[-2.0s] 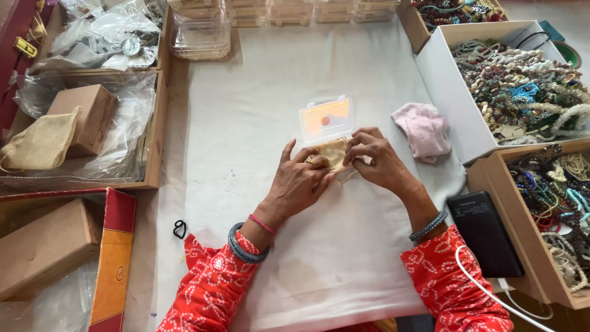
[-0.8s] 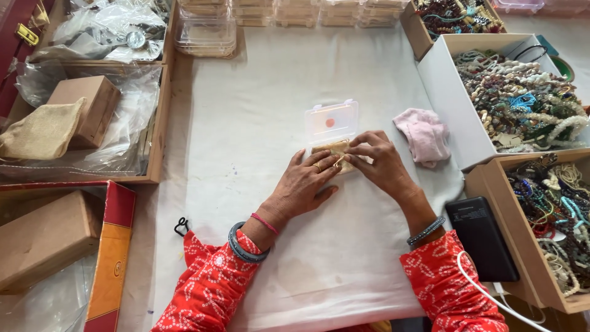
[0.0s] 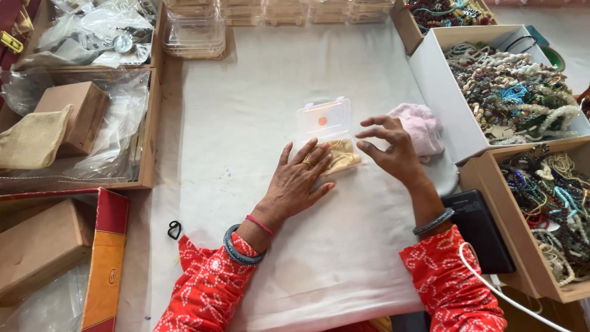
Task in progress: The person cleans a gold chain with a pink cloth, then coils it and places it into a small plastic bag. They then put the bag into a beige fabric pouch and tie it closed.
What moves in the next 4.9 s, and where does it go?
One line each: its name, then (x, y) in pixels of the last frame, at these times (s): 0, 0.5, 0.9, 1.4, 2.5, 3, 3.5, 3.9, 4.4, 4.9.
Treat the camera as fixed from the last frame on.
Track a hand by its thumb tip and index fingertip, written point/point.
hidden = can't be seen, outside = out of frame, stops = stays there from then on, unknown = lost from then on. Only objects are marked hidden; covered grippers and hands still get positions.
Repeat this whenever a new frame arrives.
clear plastic box with red dot: (330, 146) (332, 146) (332, 146) (330, 147) (331, 150) (335, 148) (331, 135) outside outside outside
folded beige fabric pouch: (339, 157) (339, 157) (338, 156) (328, 150) (330, 153) (333, 153) (329, 142) (341, 6) outside outside
left hand: (332, 184)/(330, 155) (327, 178)/(330, 155) (329, 177)/(324, 147) (318, 170)/(292, 119) (316, 170)/(316, 142) (317, 168)/(318, 141) (315, 163)/(302, 127) (311, 160)/(303, 129) (309, 162)/(306, 137) (310, 162)/(307, 145)
right hand: (359, 145)/(358, 138) (358, 155)/(352, 152) (352, 149)/(351, 140) (387, 117)/(363, 121) (349, 141)/(348, 147) (351, 143)/(355, 141) (354, 142)/(355, 127) (365, 14)/(366, 8) outside outside

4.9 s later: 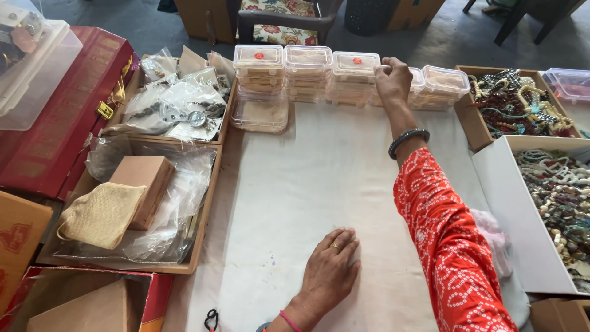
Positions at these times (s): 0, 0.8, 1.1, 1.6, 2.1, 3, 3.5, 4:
left hand: (356, 263)/(355, 241) (355, 270)/(357, 253) (353, 269)/(358, 251) (350, 272)/(356, 253) stops
right hand: (378, 66)/(383, 61) (358, 255)/(358, 240) outside/(404, 314) outside outside outside outside outside

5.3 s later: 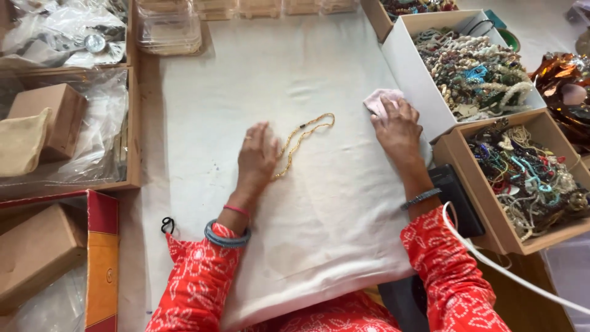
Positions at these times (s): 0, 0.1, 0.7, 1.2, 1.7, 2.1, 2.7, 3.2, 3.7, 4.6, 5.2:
gold chain: (302, 138) (302, 138) (308, 129) (311, 140) (323, 129) (332, 131) (325, 136) (332, 134) (317, 146) (331, 138) (318, 137)
pink cloth: (383, 102) (383, 101) (273, 151) (352, 110) (301, 139) (288, 148) (282, 156) (292, 147) (359, 103) stops
left hand: (275, 138)/(265, 122) (286, 159)/(275, 133) (286, 181)/(283, 179) (285, 177)/(283, 177) (282, 178)/(280, 178) (280, 178)/(279, 176) (278, 176)/(277, 168) (278, 176)/(277, 173) (280, 175)/(274, 176) (322, 97)/(323, 89) (280, 175)/(282, 161)
right hand: (373, 120)/(383, 98) (371, 115)/(379, 95) (287, 168)/(267, 149) (345, 124)/(350, 110) (303, 158)/(294, 142) (293, 162)/(288, 148) (294, 172)/(287, 149) (302, 161)/(298, 141) (357, 117)/(356, 105) stops

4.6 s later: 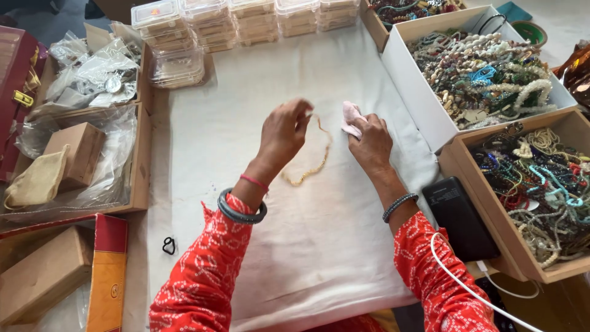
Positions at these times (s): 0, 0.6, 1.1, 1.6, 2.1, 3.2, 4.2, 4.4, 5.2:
gold chain: (318, 157) (306, 156) (309, 147) (311, 148) (318, 150) (319, 153) (323, 161) (322, 161) (311, 167)
pink cloth: (352, 119) (352, 119) (295, 157) (280, 163) (272, 171) (275, 180) (351, 120) stops
left hand: (308, 116)/(309, 110) (272, 194)/(274, 180) (277, 199)/(278, 193) (274, 196)/(275, 192) (274, 197)/(275, 191) (271, 198)/(272, 195) (310, 160)/(305, 156) (309, 155)/(303, 153) (281, 202)/(285, 195)
right hand: (352, 134)/(349, 123) (351, 133)/(349, 123) (307, 167)/(292, 153) (294, 177)/(276, 168) (284, 182)/(264, 173) (286, 191)/(273, 174) (350, 133)/(354, 117) stops

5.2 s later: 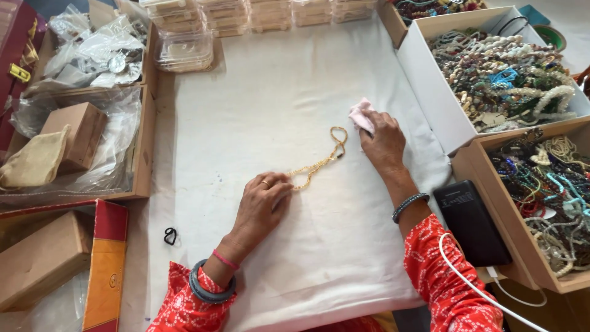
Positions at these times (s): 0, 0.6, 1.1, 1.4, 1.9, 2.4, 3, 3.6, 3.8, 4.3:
gold chain: (322, 162) (335, 147) (332, 146) (305, 171) (291, 180) (332, 152) (321, 161) (324, 156) (309, 166) (300, 155)
pink cloth: (361, 115) (297, 171) (292, 172) (338, 139) (307, 163) (289, 176) (359, 124) stops
left hand: (290, 196)/(294, 190) (287, 200)/(288, 183) (285, 199)/(281, 190) (281, 195)/(274, 192) (281, 195)/(274, 192) (282, 195)/(274, 193) (307, 175)/(300, 172) (312, 154)/(307, 151) (302, 138)/(306, 131) (304, 110)/(300, 107)
right hand: (360, 129)/(365, 114) (318, 178)/(297, 154) (298, 189)/(284, 171) (335, 152)/(336, 135) (306, 172)/(299, 157) (295, 188)/(283, 176) (360, 136)/(356, 127) stops

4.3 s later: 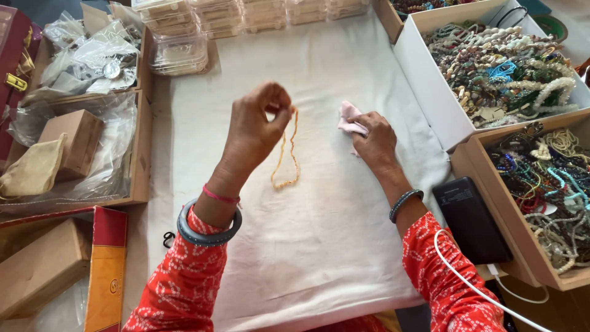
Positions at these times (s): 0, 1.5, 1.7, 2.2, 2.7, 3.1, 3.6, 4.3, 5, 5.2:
gold chain: (287, 155) (293, 153) (286, 157) (288, 158) (289, 157) (292, 161) (292, 160) (283, 168) (296, 147) (290, 147)
pink cloth: (351, 119) (346, 119) (302, 146) (309, 146) (311, 144) (307, 146) (311, 138) (314, 140) (272, 175) (282, 163)
left hand: (289, 109)/(285, 107) (272, 201)/(269, 198) (271, 202)/(269, 197) (273, 205)/(272, 198) (280, 212)/(279, 187) (286, 218)/(286, 201) (294, 220)/(291, 194) (252, 196)/(254, 193) (272, 206)/(264, 212) (269, 211)/(267, 208)
right hand: (351, 132)/(348, 122) (348, 130)/(343, 118) (319, 160)/(297, 142) (320, 160)/(310, 148) (323, 160)/(307, 144) (318, 163)/(306, 135) (316, 154)/(310, 127) (331, 154)/(312, 137) (287, 184)/(265, 172) (289, 174)/(272, 159)

